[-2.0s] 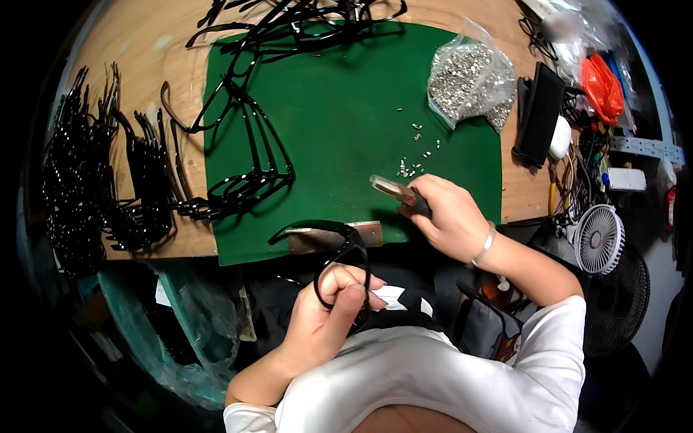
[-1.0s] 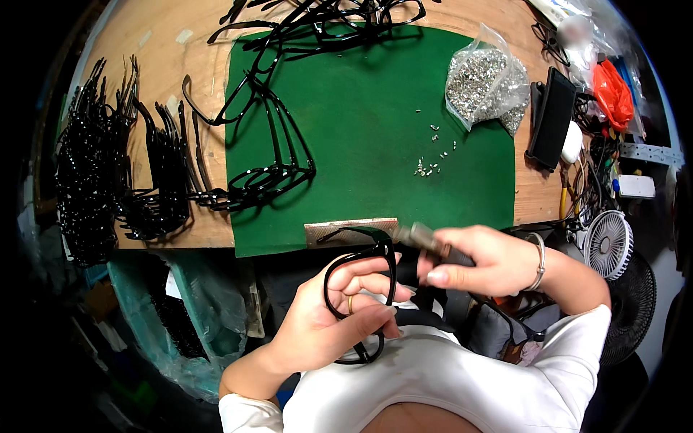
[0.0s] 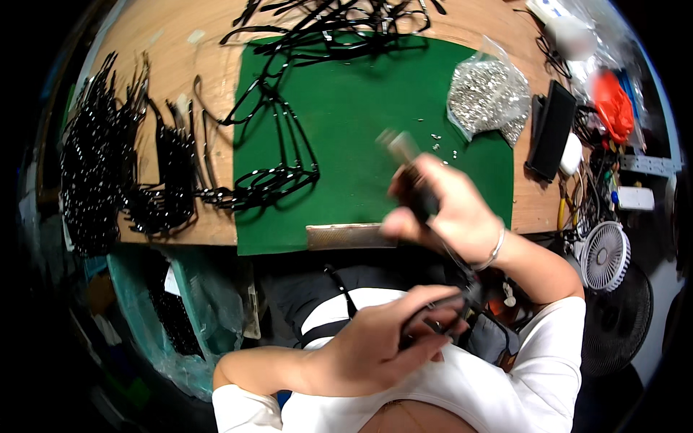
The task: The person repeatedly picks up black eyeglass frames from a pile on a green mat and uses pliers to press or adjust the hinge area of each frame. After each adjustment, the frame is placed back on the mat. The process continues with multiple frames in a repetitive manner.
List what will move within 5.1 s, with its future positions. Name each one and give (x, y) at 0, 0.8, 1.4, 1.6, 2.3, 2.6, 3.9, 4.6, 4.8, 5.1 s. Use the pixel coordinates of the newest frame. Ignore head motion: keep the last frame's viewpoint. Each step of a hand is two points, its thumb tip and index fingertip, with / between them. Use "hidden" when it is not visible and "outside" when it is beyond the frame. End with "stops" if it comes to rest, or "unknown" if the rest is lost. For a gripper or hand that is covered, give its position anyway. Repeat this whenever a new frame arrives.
flat-nose pliers: (412, 179) (432, 188) (428, 206) (446, 201) (435, 200) (451, 164) (490, 203) (475, 264) (456, 276) (445, 270)
black eyeglass frame: (258, 87) (258, 87) (164, 92) (118, 160) (234, 228) (239, 235) (438, 143) (409, 169) (419, 174) (421, 178)
left hand: (431, 349)/(449, 298) (296, 90)/(269, 55) (125, 40)/outside (88, 156)/(91, 150) (175, 231)/(187, 203) (203, 234)/(212, 221) (440, 251)/(412, 149) (420, 275)/(371, 170) (422, 276)/(378, 172) (419, 272)/(381, 177)
right hand: (386, 229)/(403, 185) (413, 214)/(421, 198) (436, 221)/(439, 185) (450, 216)/(453, 183) (439, 218)/(434, 203) (448, 185)/(450, 175) (459, 240)/(452, 229) (464, 295)/(463, 280) (451, 305)/(454, 288) (439, 291)/(459, 276)

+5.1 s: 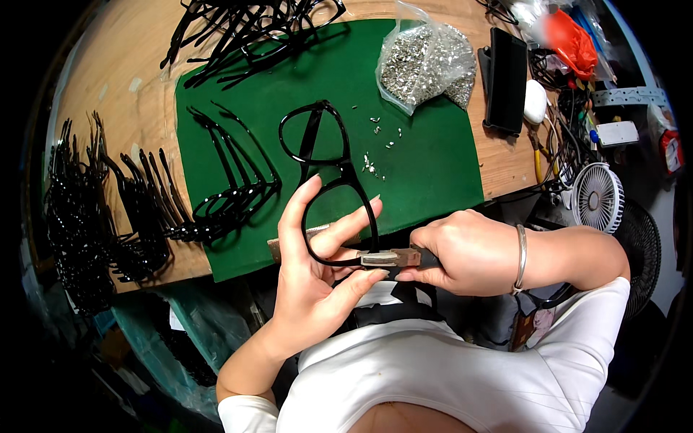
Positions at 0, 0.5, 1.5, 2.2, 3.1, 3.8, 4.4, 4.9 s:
flat-nose pliers: (409, 258) (411, 186) (365, 190) (366, 178) (380, 260) (366, 125) (379, 156) (373, 156)
black eyeglass frame: (344, 171) (324, 220) (328, 260) (336, 260) (324, 303) (423, 313) (255, 207) (266, 260)
left hand: (374, 267)/(309, 180) (361, 316)/(294, 217) (358, 284)/(327, 235) (366, 286)/(332, 231) (341, 324)/(340, 273) (408, 333)/(420, 285) (247, 220)/(225, 191) (286, 278)/(264, 250)
right hand: (405, 281)/(429, 259) (408, 200)/(416, 189) (336, 230)/(343, 225) (339, 225)/(343, 215) (376, 288)/(387, 267) (339, 187)/(350, 150) (369, 187)/(375, 172) (365, 188)/(368, 173)

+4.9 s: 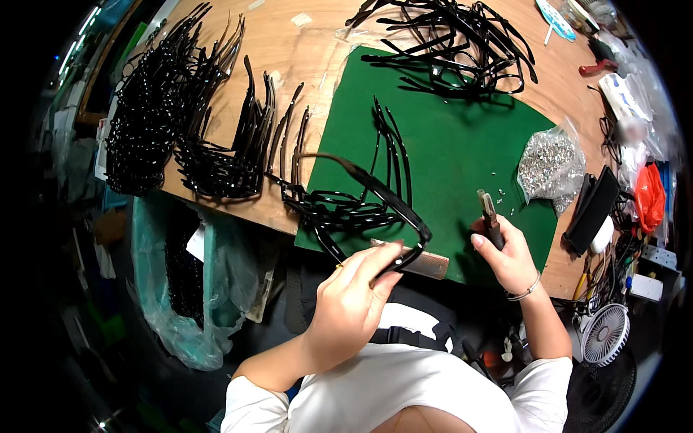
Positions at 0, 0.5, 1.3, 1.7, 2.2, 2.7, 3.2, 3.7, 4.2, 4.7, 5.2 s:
flat-nose pliers: (491, 219) (483, 223) (467, 226) (485, 221) (479, 218) (485, 251) (513, 244) (478, 224) (506, 260) (499, 244) (504, 246)
black eyeglass frame: (388, 258) (364, 230) hidden hidden hidden hidden hidden hidden hidden hidden hidden
black eyeglass frame: hidden hidden hidden hidden (419, 40) (439, 108) (357, 207) (413, 194) (448, 194) (462, 197) (469, 197)
nested stack of black eyeglass frames: (341, 206) (318, 186) (219, 174) hidden hidden hidden hidden hidden hidden hidden hidden
tangled pile of black eyeglass frames: (449, 48) (449, 48) (449, 48) (449, 48) (413, 26) (409, 51) stops
left hand: (393, 281)/(394, 249) (337, 224)/(346, 203) (430, 93)/(428, 47) (410, 77)/(418, 46) (425, 62)/(406, 57) outside/(440, 6) (340, 218)/(331, 200) (413, 282)/(381, 207) (460, 282)/(437, 198) (465, 288)/(438, 197) (468, 297)/(440, 194)
right hand: (473, 240)/(477, 229) (470, 243)/(474, 231) (456, 242)/(462, 229) (473, 232)/(478, 225) (469, 233)/(474, 229) (484, 263)/(489, 249) (506, 260)/(513, 240) (481, 241)/(487, 231) (473, 274)/(477, 267) (472, 273)/(466, 272) (486, 281)/(471, 283)

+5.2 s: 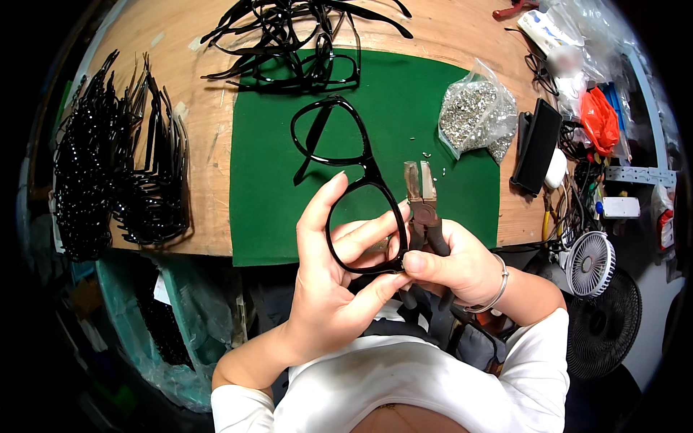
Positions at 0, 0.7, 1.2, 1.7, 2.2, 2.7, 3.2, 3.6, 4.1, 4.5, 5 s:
flat-nose pliers: (423, 211) (421, 216) (408, 283) (422, 225) (412, 193) (413, 205) (409, 205) (417, 224) (414, 204) (411, 268) (406, 269)
black eyeglass frame: (368, 171) (363, 178) (366, 188) (369, 180) (366, 261) (366, 259) (373, 257) (369, 257) (371, 283) (353, 294) (360, 296)
left hand: (404, 275)/(336, 178) (394, 279)/(326, 182) (379, 292)/(322, 188) (382, 274)/(336, 187) (364, 318)/(350, 252) (378, 283)/(364, 239) (381, 281)/(367, 237) (384, 280)/(364, 235) (383, 302)/(375, 245) (364, 316)/(371, 268) (367, 317)/(374, 272)
right hand: (410, 255)/(400, 260) (395, 256)/(397, 257) (403, 311)/(411, 294) (414, 248)/(423, 236) (421, 211)/(423, 199) (420, 221)/(419, 204) (417, 219)/(419, 204) (387, 241)/(393, 230) (398, 242)/(396, 242) (406, 293)/(410, 281) (403, 294)/(417, 278)

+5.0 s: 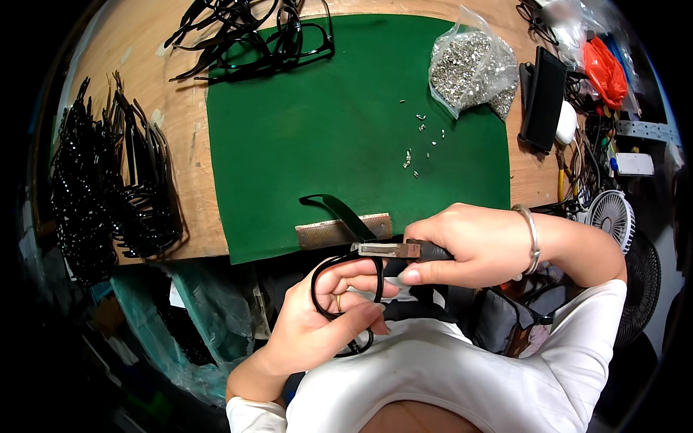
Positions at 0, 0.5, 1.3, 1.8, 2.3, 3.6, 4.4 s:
flat-nose pliers: (409, 250) (419, 196) (415, 186) (423, 202) (411, 171) (447, 266) (437, 190)
black eyeglass frame: (352, 292) (356, 276) (231, 195) stops
black eyeglass frame: hidden hidden (240, 34) (312, 131) (348, 185) (375, 160) (378, 217)
left hand: (370, 308)/(372, 257) (379, 292)/(375, 235) (237, 38)/(235, 30) (216, 215)/(259, 117) (394, 285)/(297, 185) (409, 283)/(333, 166) (399, 308)/(357, 212)
right hand: (407, 280)/(423, 258) (417, 222)/(428, 206) (410, 208)/(418, 195) (436, 216)/(431, 187) (424, 186)/(425, 172) (444, 302)/(438, 286) (441, 202)/(441, 189)

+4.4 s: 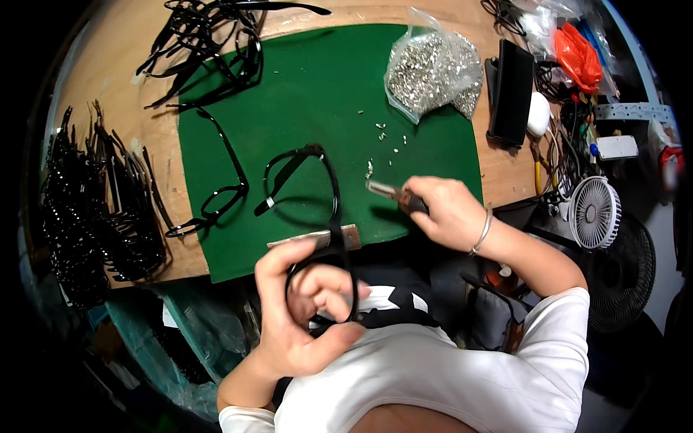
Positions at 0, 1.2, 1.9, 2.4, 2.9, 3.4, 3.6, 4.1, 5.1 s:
flat-nose pliers: (403, 197) (374, 184) (385, 264) (394, 246) (385, 195) (375, 193) (381, 204) (389, 199) (401, 184)
black eyeglass frame: (331, 233) (338, 260) (324, 304) (334, 302) (251, 218) (204, 229) hidden hidden hidden
black eyeglass frame: hidden hidden hidden hidden hidden hidden (219, 25) (209, 1) (292, 182)
left hand: (363, 318)/(309, 230) (364, 280)/(340, 231) (341, 323)/(343, 272) (353, 315)/(351, 261) (268, 233)/(266, 202) (220, 102)/(198, 72) (228, 30)/(216, 37) (214, 5)/(201, 14) (291, 282)/(222, 194)
right hand: (408, 209)/(406, 195) (346, 225)/(350, 222) (384, 295)/(385, 270) (393, 271)/(403, 243) (378, 217)/(385, 198) (370, 215)/(381, 198) (378, 221)/(386, 203) (382, 221)/(391, 203) (409, 204)/(403, 177)

